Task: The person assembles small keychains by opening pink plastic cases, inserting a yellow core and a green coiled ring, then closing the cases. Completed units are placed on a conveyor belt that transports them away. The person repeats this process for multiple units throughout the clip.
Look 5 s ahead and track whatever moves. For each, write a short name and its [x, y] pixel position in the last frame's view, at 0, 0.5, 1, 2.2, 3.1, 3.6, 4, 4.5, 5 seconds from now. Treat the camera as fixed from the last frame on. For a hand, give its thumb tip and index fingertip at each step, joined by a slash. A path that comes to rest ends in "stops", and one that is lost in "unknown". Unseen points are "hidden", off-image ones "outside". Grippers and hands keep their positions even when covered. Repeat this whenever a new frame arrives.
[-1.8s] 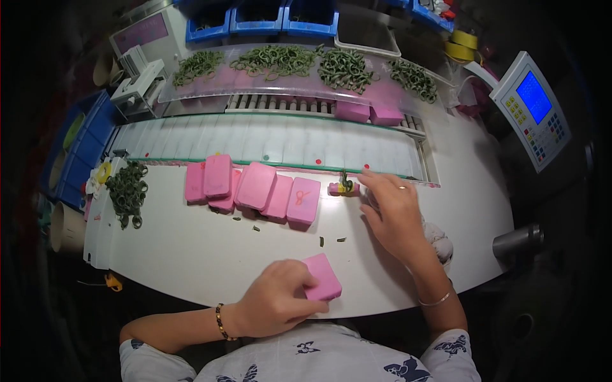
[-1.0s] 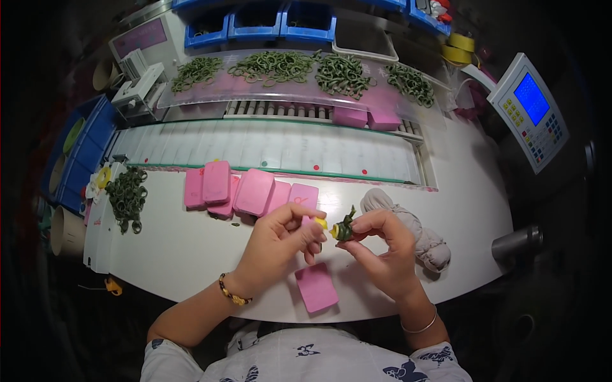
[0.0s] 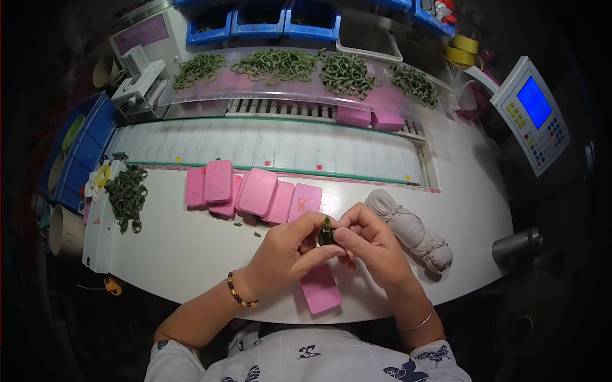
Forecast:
green wax ring: [326, 234] [319, 226] [322, 224] [335, 214] [334, 218] [329, 207] [344, 220] [346, 241] [346, 231]
pink and yellow core half: [309, 241] [308, 244] hidden hidden [295, 237] [289, 234] [292, 246] [295, 263] [270, 246]
pink and yellow core half: [336, 229] [334, 228] [342, 229] [365, 233] [363, 233] [361, 233] [355, 232] [362, 246] [374, 225]
left hand: [334, 250]/[332, 228] [331, 235]/[329, 219] [329, 233]/[337, 219] [322, 225]/[326, 199] [323, 231]/[326, 236] [314, 222]/[308, 224] [319, 230]/[317, 230] [324, 246]/[324, 255] [322, 228]/[330, 235]
right hand: [338, 231]/[339, 232] [342, 221]/[350, 227] [337, 239]/[354, 229] [333, 228]/[340, 219] [339, 226]/[341, 215] [332, 232]/[346, 205] [327, 231]/[331, 209] [332, 257]/[330, 238] [333, 240]/[326, 215]

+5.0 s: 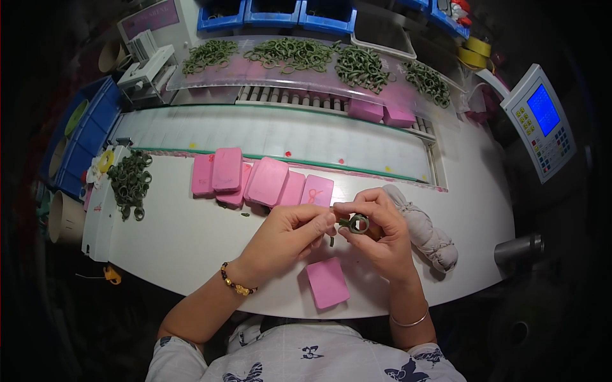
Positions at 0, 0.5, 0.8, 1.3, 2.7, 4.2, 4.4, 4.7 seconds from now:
green wax ring: [358, 224] [306, 203] hidden hidden hidden hidden hidden hidden
pink and yellow core half: [280, 237] [258, 220] [183, 209] [104, 194] [351, 230] [398, 204] [386, 203] [405, 214]
pink and yellow core half: [384, 220] [393, 204] [401, 207] [388, 228] [367, 238] [405, 190] [392, 188] [411, 193]
left hand: [333, 221]/[340, 228] [282, 209]/[283, 201] [128, 185]/[128, 186] [106, 176]/[105, 169] [345, 229]/[352, 219] [345, 242]/[352, 219] [342, 235]/[351, 208] [333, 225]/[340, 200]
right hand: [343, 233]/[337, 207] [382, 212]/[386, 181] [400, 214]/[397, 191] [392, 234]/[385, 216] [363, 249]/[376, 243] [378, 217]/[388, 188] [387, 212]/[383, 192] [401, 222]/[406, 204]

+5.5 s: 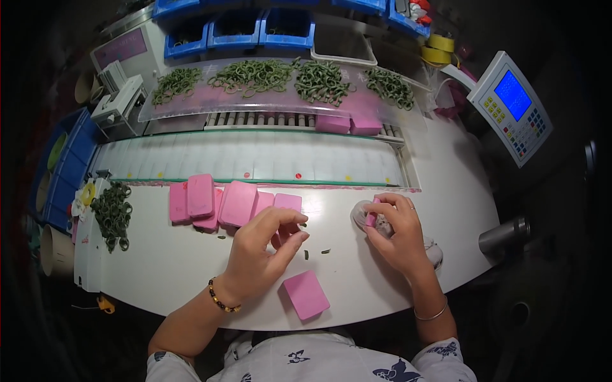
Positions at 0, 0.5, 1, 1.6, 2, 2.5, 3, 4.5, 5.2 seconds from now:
pink rubber mold block: [306, 295] [306, 295] [310, 294] [296, 276] [296, 271] [297, 276] [302, 276] [311, 282] [315, 285]
pink and yellow core half: [371, 219] [362, 217] [359, 259] [310, 297] [311, 303] [315, 287] [302, 281] [313, 289] hidden
pink and yellow core half: [376, 202] [366, 204] [365, 243] [316, 281] [319, 289] [321, 275] [310, 269] hidden hidden
left hand: [300, 236]/[302, 219] [288, 245]/[286, 226] [310, 318]/[311, 292] [289, 289]/[282, 276] [299, 294]/[293, 278] [314, 304]/[290, 278] [311, 302]/[294, 263] [320, 303]/[310, 279] [316, 316]/[331, 304]
right hand: [372, 227]/[370, 209] [365, 221]/[370, 199] [351, 269]/[365, 232] [304, 306]/[321, 269] [306, 308]/[323, 274] [312, 296]/[325, 262] [303, 291]/[312, 256] [307, 297]/[324, 265] [301, 302]/[327, 269]

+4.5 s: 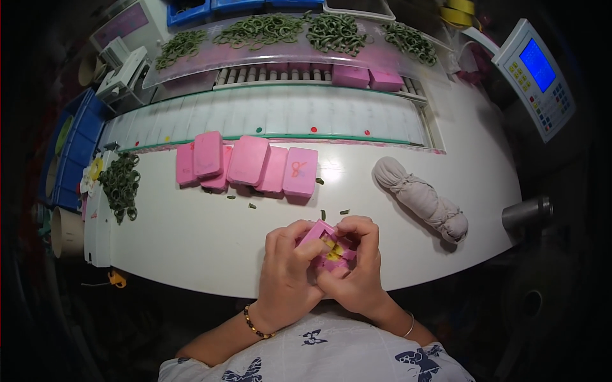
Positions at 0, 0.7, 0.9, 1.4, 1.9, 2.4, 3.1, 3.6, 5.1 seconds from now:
pink rubber mold block: [327, 245] [332, 250] [329, 249] [322, 228] [298, 209] [166, 113] [123, 116] [123, 116] hidden
pink rubber mold block marked 8: [300, 173] [300, 173] [300, 173] [300, 173] [300, 173] [300, 173] [309, 217] [308, 242] [307, 226]
left hand: [337, 270]/[326, 242] [332, 285]/[348, 272] [331, 286]/[344, 273] [309, 238]/[300, 214] [305, 235]/[292, 209] [172, 117]/[162, 114] [301, 241]/[297, 187] [292, 260]/[305, 225] [313, 266]/[311, 206]
right hand: [322, 264]/[342, 228] [316, 269]/[345, 232] [316, 275]/[341, 226] [322, 245]/[333, 216] [317, 224]/[324, 197] [334, 209]/[343, 163] [325, 228]/[314, 210] [324, 256]/[315, 244] [296, 247]/[319, 199]

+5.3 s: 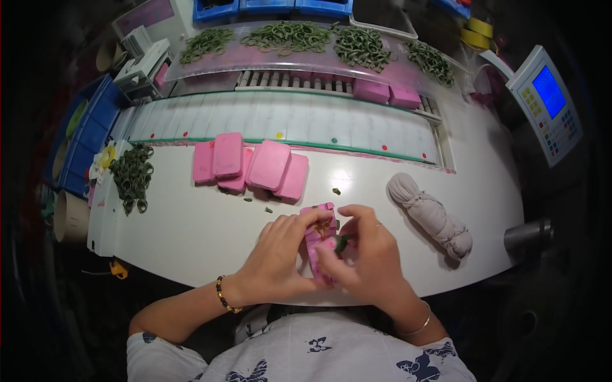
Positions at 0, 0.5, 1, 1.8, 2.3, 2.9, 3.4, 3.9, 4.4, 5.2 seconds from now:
pink rubber mold block marked 8: [320, 244] [326, 245] [326, 246] [329, 258] [327, 260] stops
green wax ring: [339, 244] [359, 190] [358, 192] [358, 192] [355, 188] [353, 182] [332, 157] [364, 191] [363, 196] [367, 198]
pink and orange core half: [328, 245] [353, 200] [351, 201] [351, 201] [348, 199] [340, 183] [317, 158] [347, 196] [350, 198] [300, 182]
pink and orange core half: hidden [356, 182] [355, 183] [355, 183] [360, 185] [366, 186] [391, 164] hidden hidden [375, 205]
grey cloth powder bundle: [430, 217] [430, 217] [422, 205] [418, 220] [435, 207] stops
left hand: [325, 280]/[327, 212] [327, 285]/[331, 214] [326, 286]/[328, 211] [331, 290]/[337, 250] [324, 299]/[329, 293] [339, 196]/[341, 178] [316, 164]/[320, 161] [342, 204]/[347, 191] [345, 204]/[346, 195] [297, 154]/[315, 158]
right hand: [324, 248]/[342, 211] [362, 208]/[365, 175] [422, 224]/[412, 185] [405, 233]/[386, 207] [357, 198]/[348, 186] [365, 190]/[351, 178] [401, 161]/[384, 162] [350, 192]/[348, 189] [356, 195]/[358, 195] [345, 197]/[354, 187]

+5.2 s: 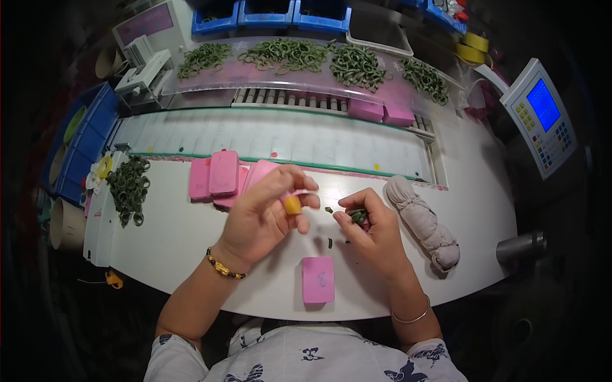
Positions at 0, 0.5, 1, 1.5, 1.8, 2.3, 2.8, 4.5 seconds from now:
green wax ring: [358, 217] [349, 216] [341, 207] [346, 212] [341, 205] hidden hidden hidden
pink and orange core half: [292, 204] [301, 225] hidden hidden hidden hidden [127, 186] [345, 232]
pink and orange core half: [365, 224] [361, 225] [371, 217] [373, 215] [376, 213] [382, 209] [368, 217] [357, 227]
left hand: [290, 176]/[307, 180] [335, 228]/[327, 219] [327, 220]/[322, 211] [337, 231]/[332, 220] [327, 219]/[320, 208] [48, 195]/[47, 199] [128, 190]/[128, 166] [338, 246]/[345, 226]
right hand: [336, 216]/[345, 207] [338, 225]/[342, 203] [346, 213]/[343, 206] [348, 214]/[339, 207] [348, 213]/[341, 207] [382, 215]/[375, 196] [372, 228]/[363, 204] [348, 245]/[357, 218]

